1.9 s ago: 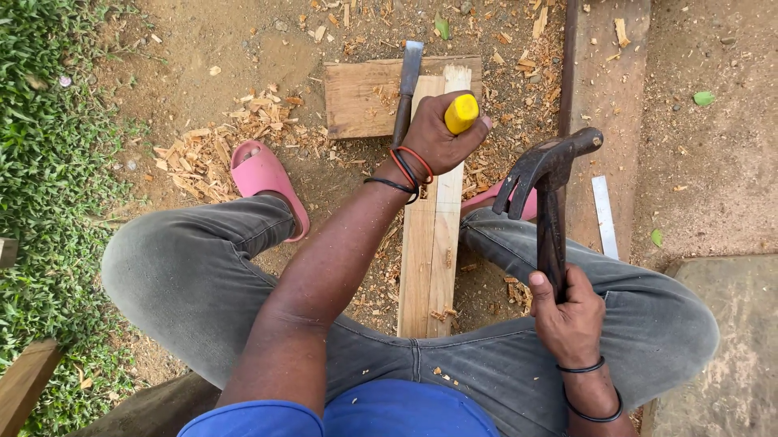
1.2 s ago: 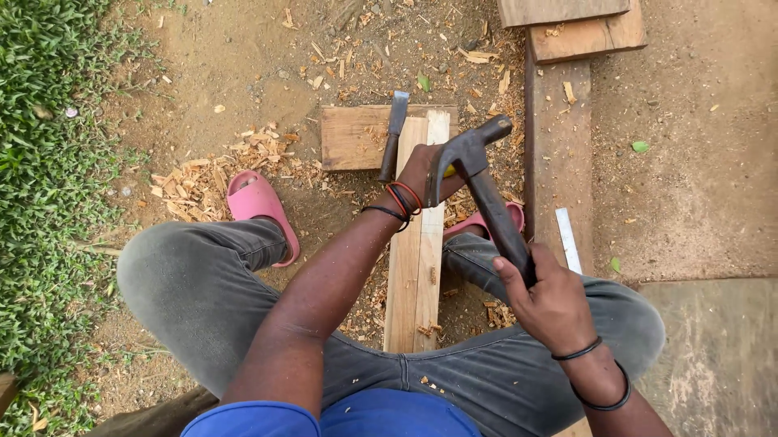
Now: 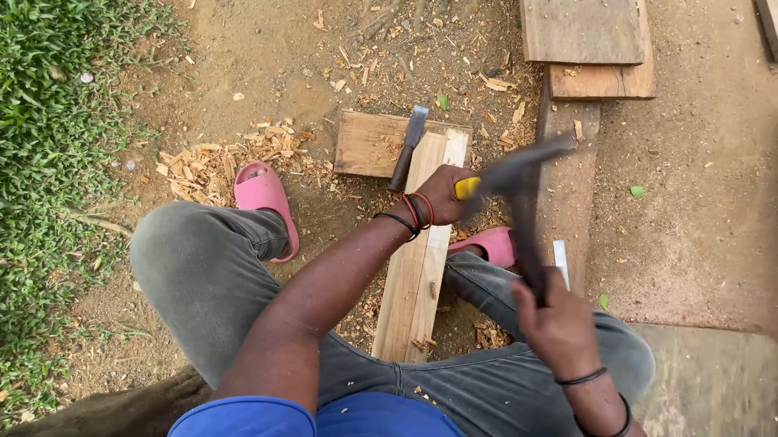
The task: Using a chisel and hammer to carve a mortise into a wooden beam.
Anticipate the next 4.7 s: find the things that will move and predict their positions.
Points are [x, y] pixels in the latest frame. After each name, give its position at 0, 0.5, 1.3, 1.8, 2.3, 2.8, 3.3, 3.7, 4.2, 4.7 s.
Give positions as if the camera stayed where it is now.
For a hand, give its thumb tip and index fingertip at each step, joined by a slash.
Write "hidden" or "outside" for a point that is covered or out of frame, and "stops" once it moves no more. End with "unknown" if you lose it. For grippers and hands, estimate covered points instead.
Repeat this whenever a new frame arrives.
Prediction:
claw hammer with dark handle: [524, 212] [732, 336] [491, 227] [766, 326] [606, 212] [540, 210] [555, 228] [578, 248] [513, 242] [427, 293]
yellow-handled chisel: [463, 189] [458, 193] [459, 192] [459, 191] [457, 182] [452, 185] [447, 171] [439, 139] [439, 120] [418, 148]
left hand: [476, 204]/[474, 199] [472, 203]/[463, 200] [472, 205]/[469, 198] [472, 207]/[465, 203] [471, 199]/[461, 193] [473, 187]/[460, 187] [471, 167]/[455, 176] [462, 121]/[449, 134] [458, 138]/[442, 136] [436, 179]/[430, 132]
right hand: [517, 285]/[541, 281] [772, 359]/[712, 296] [511, 283]/[531, 279] [698, 312]/[675, 284] [549, 277]/[561, 273] [517, 268]/[525, 276] [533, 277]/[523, 295] [549, 288]/[537, 299] [508, 294]/[519, 306] [477, 313]/[474, 292]

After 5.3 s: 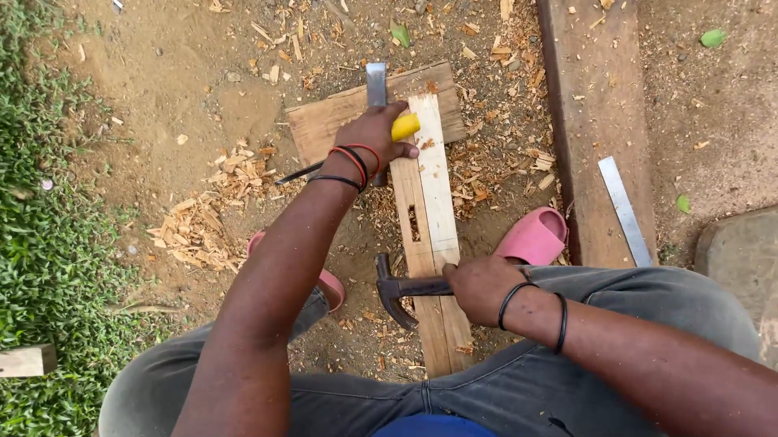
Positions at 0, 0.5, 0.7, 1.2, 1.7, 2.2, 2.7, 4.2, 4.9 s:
claw hammer with dark handle: [421, 286] [458, 312] [456, 288] [462, 267] [466, 283] [457, 277] [460, 277] [435, 240] [439, 238]
yellow-handled chisel: [383, 136] [377, 161] [371, 171] [364, 191] [365, 278] [372, 165] [382, 148] [406, 185] hidden
left hand: [418, 156]/[403, 104] [412, 168]/[396, 114] [406, 178]/[391, 124] [398, 204]/[401, 154] [373, 290]/[378, 275] [411, 155]/[393, 170] [417, 138]/[404, 148] [426, 186]/[417, 178] [425, 206]/[412, 197]
right hand: [463, 288]/[453, 273] [483, 303]/[490, 304] [494, 282]/[499, 285] [515, 289]/[513, 268] [507, 323]/[517, 305] [492, 318]/[500, 290] [490, 317]/[500, 291] [486, 298]/[503, 279] [479, 299]/[497, 281]

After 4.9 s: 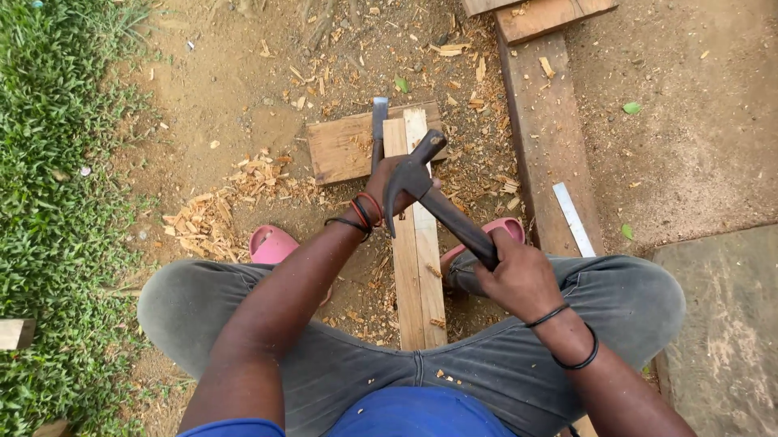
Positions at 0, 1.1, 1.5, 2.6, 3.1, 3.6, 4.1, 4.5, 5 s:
claw hammer with dark handle: [447, 212] [487, 239] [465, 230] [526, 187] [521, 188] [513, 187] [509, 191] [636, 212] [482, 183]
yellow-handled chisel: hidden [417, 198] [410, 198] [397, 127] [392, 125] [396, 125] [407, 128] [422, 160] [415, 162]
left hand: [437, 186]/[425, 182] [443, 204]/[427, 205] [434, 214]/[431, 201] [426, 122]/[414, 134] [421, 115]/[411, 130] [425, 115]/[415, 129] [434, 121]/[425, 132] [448, 155]/[433, 164] [445, 162]/[442, 153]
right hand: [478, 267]/[495, 252] [488, 272]/[505, 253] [480, 267]/[496, 254] [504, 246]/[518, 239] [504, 243]/[521, 243] [500, 245]/[519, 247] [498, 246]/[517, 248] [539, 221]/[566, 216] [506, 242]/[523, 225]

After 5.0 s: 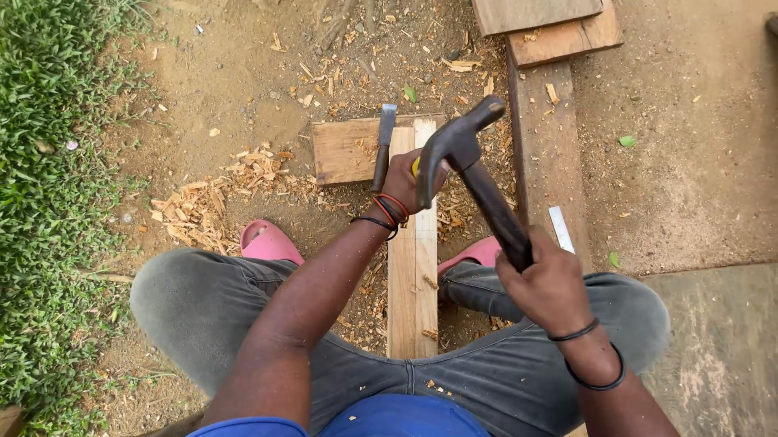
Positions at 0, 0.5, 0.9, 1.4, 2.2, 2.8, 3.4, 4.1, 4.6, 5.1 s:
claw hammer with dark handle: [483, 192] [463, 216] [723, 280] [489, 201] [570, 205] [576, 197] [562, 194] [562, 193] [546, 190] [713, 223]
yellow-handled chisel: [417, 168] [424, 176] [429, 183] [423, 187] [399, 112] [412, 129] [415, 128] [414, 128] [412, 135] [422, 161]
left hand: [445, 171]/[443, 162] [450, 191]/[446, 178] [450, 187]/[437, 187] [446, 196]/[447, 186] [421, 95]/[408, 114] [441, 126]/[425, 140] [445, 123]/[428, 135] [444, 121]/[428, 134] [440, 133]/[425, 139] [448, 158]/[432, 164]
right hand: [499, 249]/[516, 236] [492, 265]/[511, 247] [676, 241]/[667, 260] [495, 265]/[512, 259] [519, 249]/[531, 245] [519, 247]/[533, 247] [515, 247]/[528, 250] [514, 248]/[525, 249] [510, 246]/[521, 245] [719, 208]/[711, 227]

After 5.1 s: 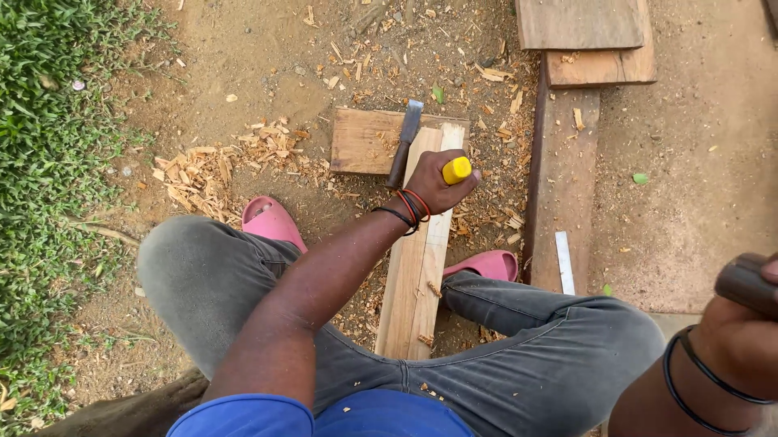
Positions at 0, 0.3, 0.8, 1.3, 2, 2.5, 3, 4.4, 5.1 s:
claw hammer with dark handle: [748, 285] [491, 217] [718, 354] [744, 378] [476, 242] [539, 228] [547, 227] [544, 222] [597, 207]
yellow-handled chisel: [453, 172] [456, 182] [461, 197] [458, 206] [446, 163] [438, 136] [428, 144] [448, 134] [454, 159]
left hand: [480, 174]/[462, 177] [474, 189]/[470, 178] [484, 200]/[468, 200] [483, 207]/[467, 207] [467, 220]/[463, 211] [462, 139]/[446, 147] [456, 103]/[441, 122] [478, 136]/[462, 142] [479, 163]/[463, 167]
right hand: [756, 271]/[745, 289] [514, 274]/[538, 269] [580, 285]/[604, 287] [587, 288]/[617, 289] [495, 294]/[512, 287] [510, 278]/[526, 288] [516, 275]/[533, 291] [515, 272]/[531, 285] [568, 271]/[563, 266]

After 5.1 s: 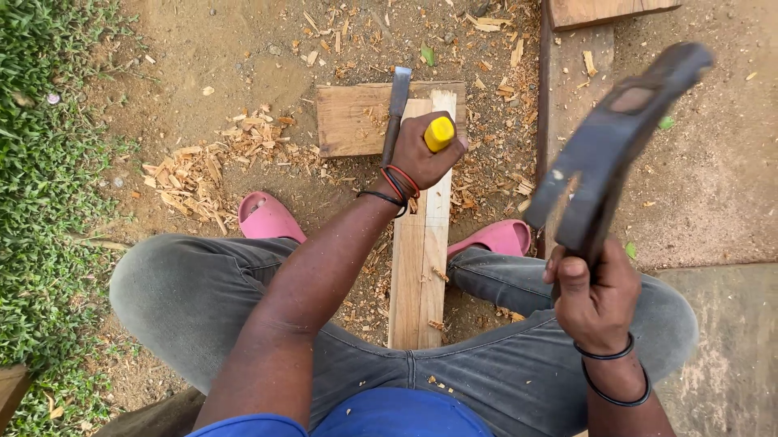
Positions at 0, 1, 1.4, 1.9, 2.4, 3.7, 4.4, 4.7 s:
claw hammer with dark handle: [602, 182] outside [605, 168] [491, 217] [476, 218] [522, 205] [529, 199] [527, 201]
yellow-handled chisel: [436, 138] [453, 150] [452, 156] [434, 166] hidden [422, 90] [439, 113] [440, 112]
left hand: [466, 139]/[449, 145] [475, 159]/[466, 155] [471, 166]/[466, 159] [468, 187]/[470, 161] [460, 189]/[459, 171] [450, 59]/[432, 87] [477, 110]/[455, 122] [474, 109]/[455, 121]
right hand: [570, 262]/[567, 252] [739, 319]/[689, 248] [595, 263]/[590, 260] [506, 273]/[528, 268] [499, 275]/[522, 262] [519, 261]/[524, 270] stops

